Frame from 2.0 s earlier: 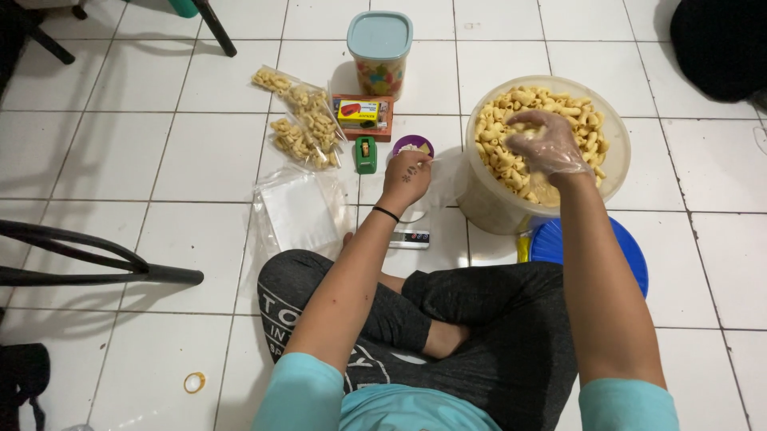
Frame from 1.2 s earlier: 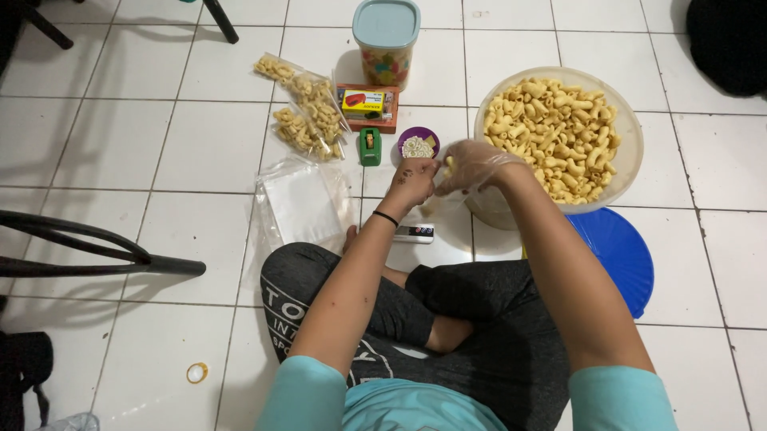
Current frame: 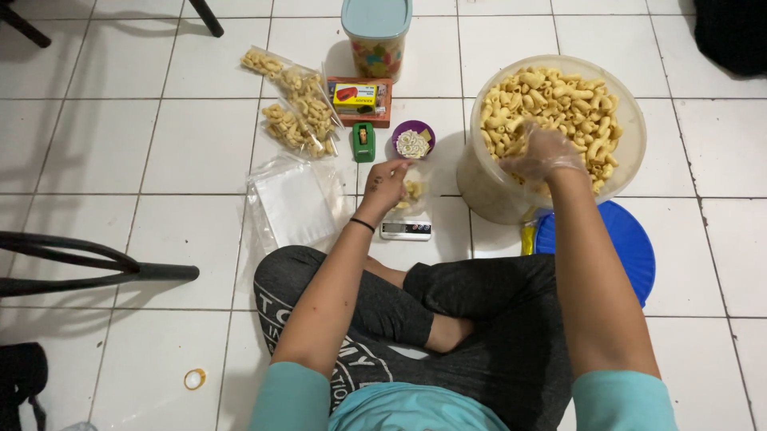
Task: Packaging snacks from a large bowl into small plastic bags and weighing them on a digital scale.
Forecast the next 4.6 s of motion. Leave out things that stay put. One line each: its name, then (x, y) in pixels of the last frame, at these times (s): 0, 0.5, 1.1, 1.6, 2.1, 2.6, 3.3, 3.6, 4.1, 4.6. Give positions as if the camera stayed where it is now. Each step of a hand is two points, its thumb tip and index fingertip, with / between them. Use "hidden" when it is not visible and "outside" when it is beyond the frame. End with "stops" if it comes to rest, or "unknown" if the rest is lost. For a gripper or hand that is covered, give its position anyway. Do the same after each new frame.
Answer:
small clear plastic bag: (413, 190) (409, 199) (417, 199) (419, 201) (423, 200) (422, 196) (419, 194) (415, 197) (422, 207) (405, 217)
handful of yellow snacks: hidden (511, 147) (512, 116) (437, 168) hidden hidden hidden hidden hidden hidden
left hand: (405, 164)/(413, 162) (404, 171)/(411, 171) (417, 165)/(423, 164) (422, 165)/(430, 166) (419, 168)/(430, 173) (416, 165)/(426, 169) (410, 163)/(417, 168) (402, 165)/(412, 167) (396, 201)/(400, 191) (398, 195)/(403, 194)
right hand: (493, 171)/(527, 136) (490, 168)/(509, 153) (485, 134)/(489, 123) (426, 187)/(431, 165) (405, 162)/(436, 158) (402, 149)/(410, 154) (413, 158)/(409, 154) (428, 181)/(424, 158) (444, 192)/(442, 186) (471, 227)/(471, 231)

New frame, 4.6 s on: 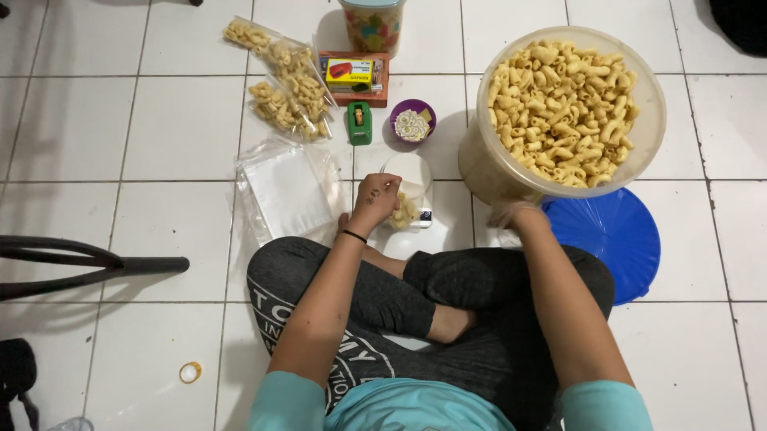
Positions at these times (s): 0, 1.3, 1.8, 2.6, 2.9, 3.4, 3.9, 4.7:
small clear plastic bag: (405, 207) (411, 207) (406, 206) (400, 198) (400, 202) (393, 207) (367, 199) (367, 198)
left hand: (398, 183)/(402, 182) (403, 184)/(407, 184) (396, 192)/(403, 184) (364, 194)/(360, 200) (372, 197)/(366, 199) (344, 175)/(364, 192) (332, 175)/(371, 179) (348, 180)/(376, 171)
right hand: (474, 217)/(474, 220) (451, 213)/(452, 201) (422, 203)/(419, 172) (425, 190)/(413, 185) (421, 195)/(409, 187) (409, 173)/(404, 167) (385, 185)/(402, 136) (375, 148)/(393, 134)

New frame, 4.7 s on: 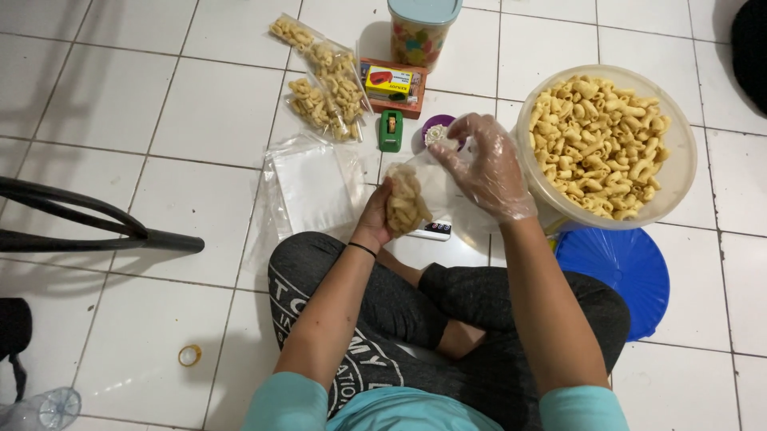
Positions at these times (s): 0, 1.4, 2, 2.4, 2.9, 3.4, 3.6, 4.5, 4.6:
small clear plastic bag: (410, 195) (410, 193) (408, 191) (412, 191) (439, 209) (430, 204) (426, 205) (431, 184) (430, 180)
left hand: (390, 177)/(415, 173) (394, 179)/(409, 179) (383, 169)/(411, 172) (391, 175)/(383, 161) (432, 205)/(430, 195) (416, 182)/(415, 190) (408, 182)/(416, 187) (390, 179)/(391, 186) (392, 181)/(391, 187)
right hand: (433, 146)/(451, 136) (438, 178)/(433, 175) (509, 167)/(496, 137) (430, 183)/(429, 180) (455, 185)/(448, 185) (445, 183)/(443, 188) (448, 186)/(439, 191) (460, 171)/(451, 175) (459, 167)/(455, 167)

